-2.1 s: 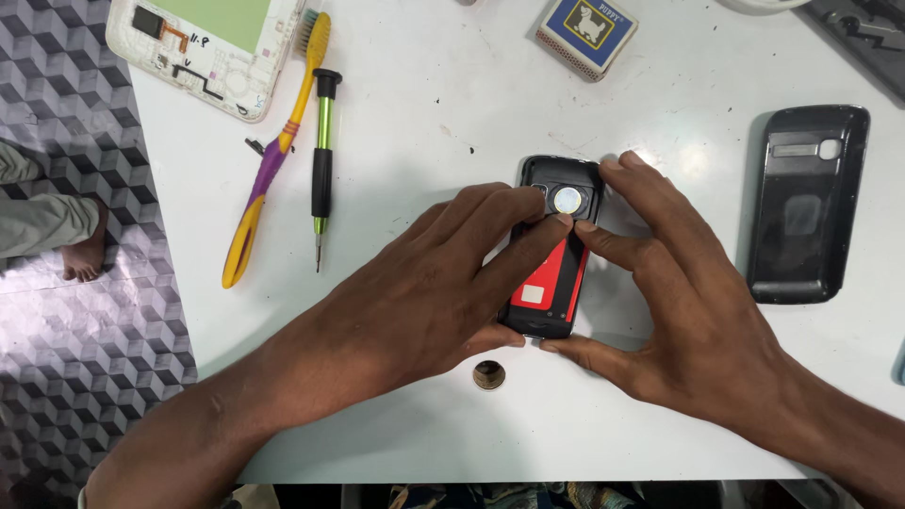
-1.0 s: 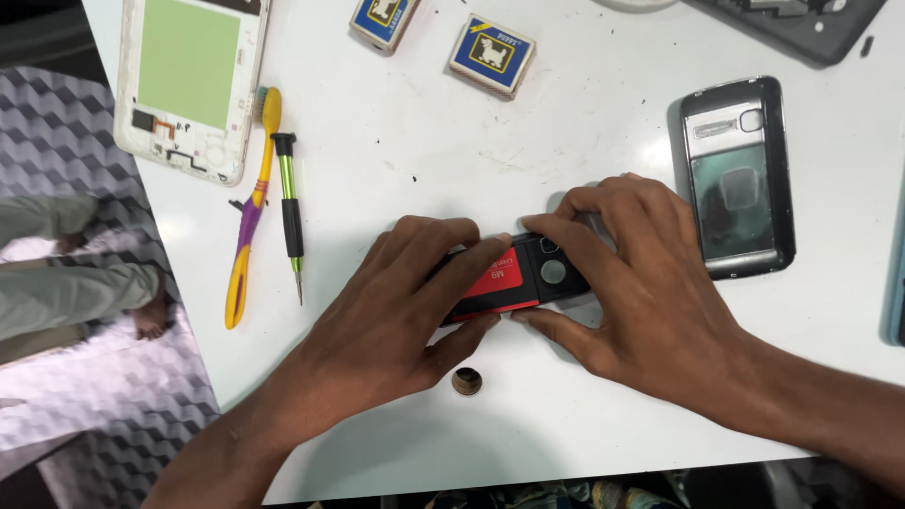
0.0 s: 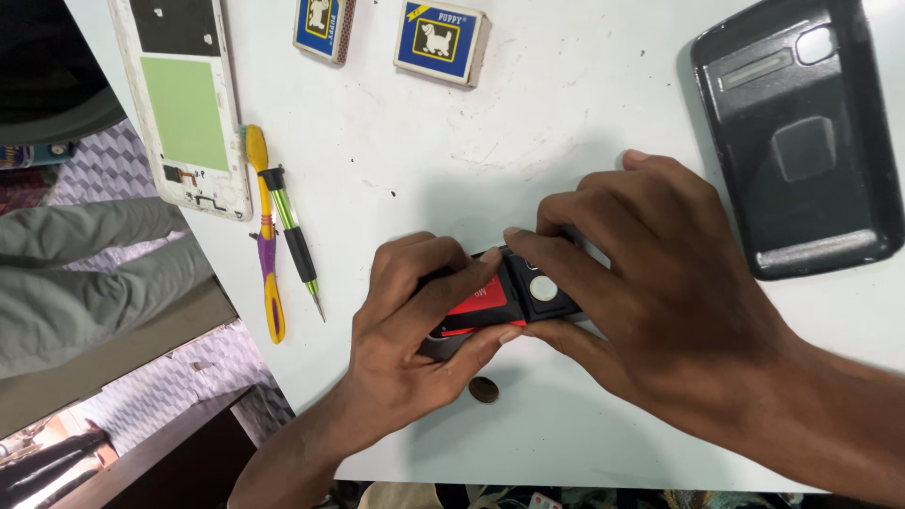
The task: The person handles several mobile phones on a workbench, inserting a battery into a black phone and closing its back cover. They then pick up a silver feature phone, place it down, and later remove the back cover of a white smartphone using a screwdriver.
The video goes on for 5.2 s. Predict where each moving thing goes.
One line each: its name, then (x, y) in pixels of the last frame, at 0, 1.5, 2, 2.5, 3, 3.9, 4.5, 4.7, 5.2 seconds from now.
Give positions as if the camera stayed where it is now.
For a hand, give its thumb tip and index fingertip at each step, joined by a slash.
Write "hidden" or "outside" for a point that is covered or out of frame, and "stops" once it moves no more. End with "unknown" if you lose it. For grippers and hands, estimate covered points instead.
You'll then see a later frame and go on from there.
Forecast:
black and silver keypad phone: (502, 290) (494, 284) (486, 287) (481, 285) (480, 286) (483, 277) (474, 284) stops
red and black battery: (479, 298) (474, 297) (469, 312) (434, 316) (421, 327) (350, 286) (436, 305) (441, 302) (450, 295)
left hand: (517, 334)/(492, 260) (520, 312)/(485, 263) (503, 337)/(485, 266) (472, 352)/(478, 313) (449, 354)/(397, 300) (400, 311)/(336, 268) (472, 336)/(452, 288) (481, 338)/(459, 287) (491, 320)/(463, 273)
right hand: (533, 345)/(515, 243) (533, 337)/(500, 247) (535, 334)/(492, 232) (541, 325)/(491, 230) (536, 325)/(489, 228) (565, 285)/(484, 215) stops

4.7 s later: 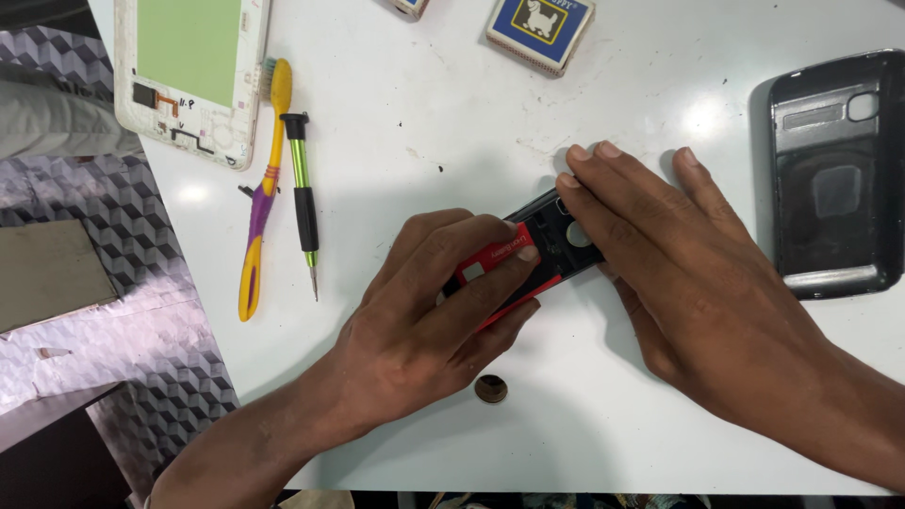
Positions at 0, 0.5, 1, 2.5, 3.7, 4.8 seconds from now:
black and silver keypad phone: (526, 257) (530, 253) (529, 250) (549, 255) (546, 247) (542, 249)
red and black battery: (501, 270) (511, 264) (517, 260) (538, 274) stops
left hand: (531, 316)/(536, 254) (544, 299)/(540, 241) (542, 309)/(542, 246) (499, 303)/(522, 230) (523, 312)/(489, 291) (505, 280)/(503, 269)
right hand: (620, 276)/(567, 189) (618, 274)/(566, 192) (616, 273)/(564, 193) (627, 269)/(597, 159) (567, 304)/(581, 152) (563, 308)/(589, 150)

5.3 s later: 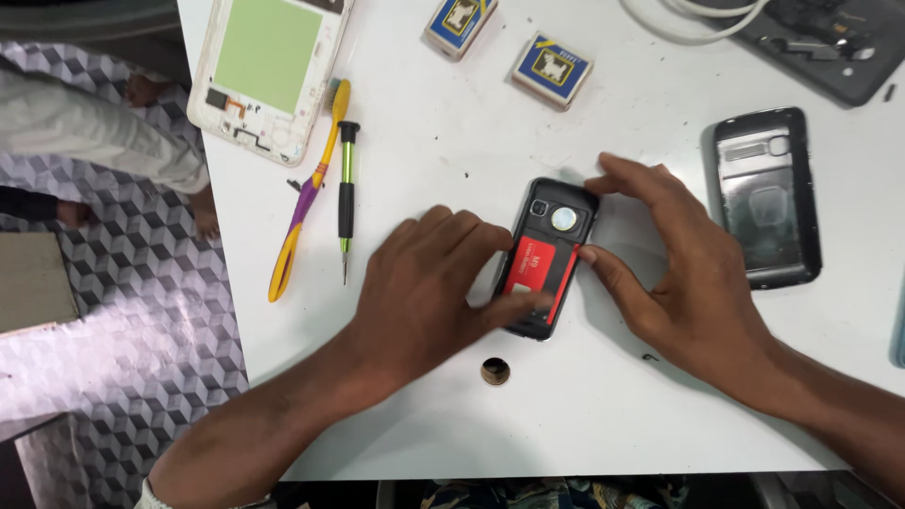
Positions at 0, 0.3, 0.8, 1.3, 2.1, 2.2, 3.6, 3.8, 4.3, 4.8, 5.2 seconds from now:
black and silver keypad phone: (546, 259) (550, 255) (536, 201) (595, 218) (534, 224) (536, 185) (595, 231) (607, 225) (601, 228) (600, 239) (586, 251)
red and black battery: (540, 277) (546, 273) (563, 256) (580, 239) (516, 237) hidden hidden hidden hidden hidden hidden
glossy black back cover: (765, 199) (765, 199) (765, 199) (765, 199) (765, 199) (765, 199) (599, 225) (610, 219) (605, 223) (603, 238) (592, 257)
left hand: (539, 302)/(505, 242) (561, 342)/(543, 221) (490, 244)/(501, 195) (569, 313)/(575, 238) (720, 297)/(786, 276) (769, 243)/(824, 228) (509, 284)/(573, 245) (525, 301)/(571, 254) (555, 285)/(562, 226) (551, 288)/(558, 242) (537, 279)/(551, 242)
right hand: (586, 262)/(606, 159) (610, 233)/(626, 161) (610, 249)/(613, 149) (599, 255)/(573, 169) (566, 280)/(543, 252) (563, 282)/(540, 249) (630, 211)/(574, 180) (632, 206)/(586, 176) (632, 221)/(577, 180) (649, 208)/(594, 164) (632, 230)/(609, 183)

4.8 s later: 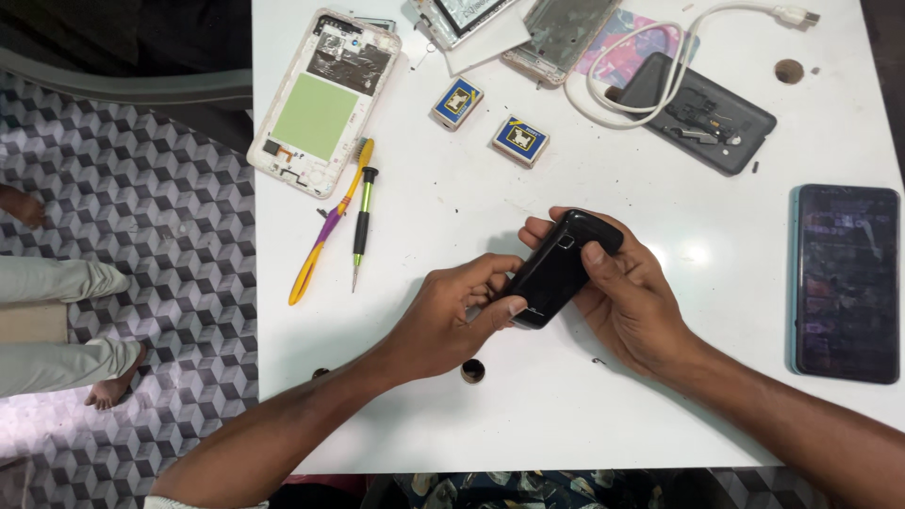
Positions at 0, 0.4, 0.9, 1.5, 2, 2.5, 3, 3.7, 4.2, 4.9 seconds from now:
black and silver keypad phone: (560, 270) (549, 279) (539, 283) (550, 284) (545, 271) (542, 294) (547, 292) (538, 281) (538, 285) (520, 264)
glossy black back cover: (563, 270) (554, 284) (542, 290) (554, 286) (546, 274) (543, 284) hidden hidden hidden hidden
left hand: (522, 309)/(528, 274) (512, 298)/(523, 271) (520, 302)/(517, 281) (522, 302)/(530, 286) (525, 321)/(530, 271) (521, 327)/(516, 290) (494, 309)/(523, 279) (509, 311)/(509, 244) (505, 298)/(515, 276) (496, 253)/(507, 236)
right hand: (594, 244)/(555, 216) (582, 260)/(566, 229) (576, 256)/(558, 239) (586, 245)/(561, 241) (582, 266)/(566, 220) (548, 312)/(551, 274) (546, 330)/(551, 265) (559, 302)/(566, 227) (569, 280)/(562, 236) (552, 299)/(541, 249)

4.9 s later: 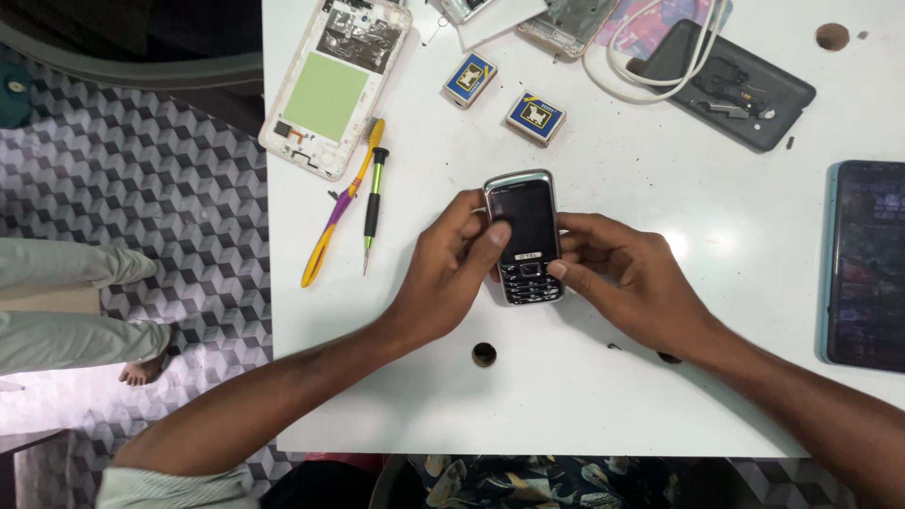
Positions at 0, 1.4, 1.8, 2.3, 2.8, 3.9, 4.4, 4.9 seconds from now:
black and silver keypad phone: (525, 238) (537, 262) (566, 225) (564, 228) (560, 218) stops
left hand: (499, 224)/(511, 209) (519, 237)/(525, 197) (527, 267)/(536, 213) (522, 263)/(541, 216) (515, 249)/(539, 210) (538, 281)/(537, 203) (514, 278)/(537, 196) (506, 277)/(541, 197)
right hand: (557, 273)/(546, 223) (565, 264)/(544, 249) (588, 231)/(567, 228) (586, 234)/(565, 228) (575, 257)/(560, 219) (555, 285)/(550, 209) (564, 280)/(554, 211) (571, 264)/(556, 215)

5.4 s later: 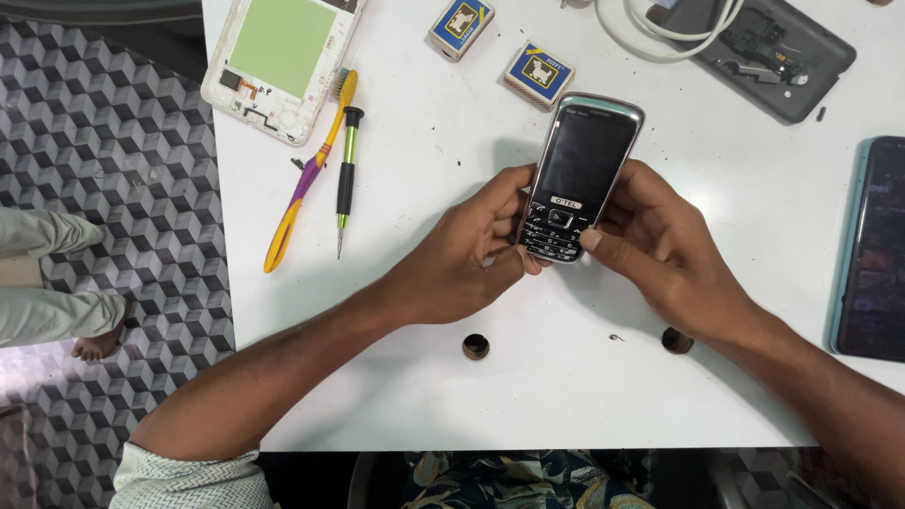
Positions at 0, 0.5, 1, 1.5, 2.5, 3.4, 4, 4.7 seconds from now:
black and silver keypad phone: (577, 178) (585, 182) (591, 191) (589, 208) (570, 216) (568, 217) (559, 219) (556, 232)
white smartphone with green panel: (284, 48) (284, 48) (284, 48) (284, 48) (331, 36) outside outside outside
left hand: (528, 257)/(556, 172) (534, 260)/(555, 175) (543, 249)/(554, 184) (548, 249)/(555, 205) (284, 54)/(251, 23) (137, 7)/(161, 0) (270, 15)/outside (622, 0)/outside
right hand: (587, 244)/(572, 182) (592, 246)/(577, 189) (586, 249)/(576, 189) (580, 254)/(578, 212) (574, 251)/(566, 203) (570, 250)/(561, 202) (563, 253)/(555, 209) (563, 263)/(562, 234)

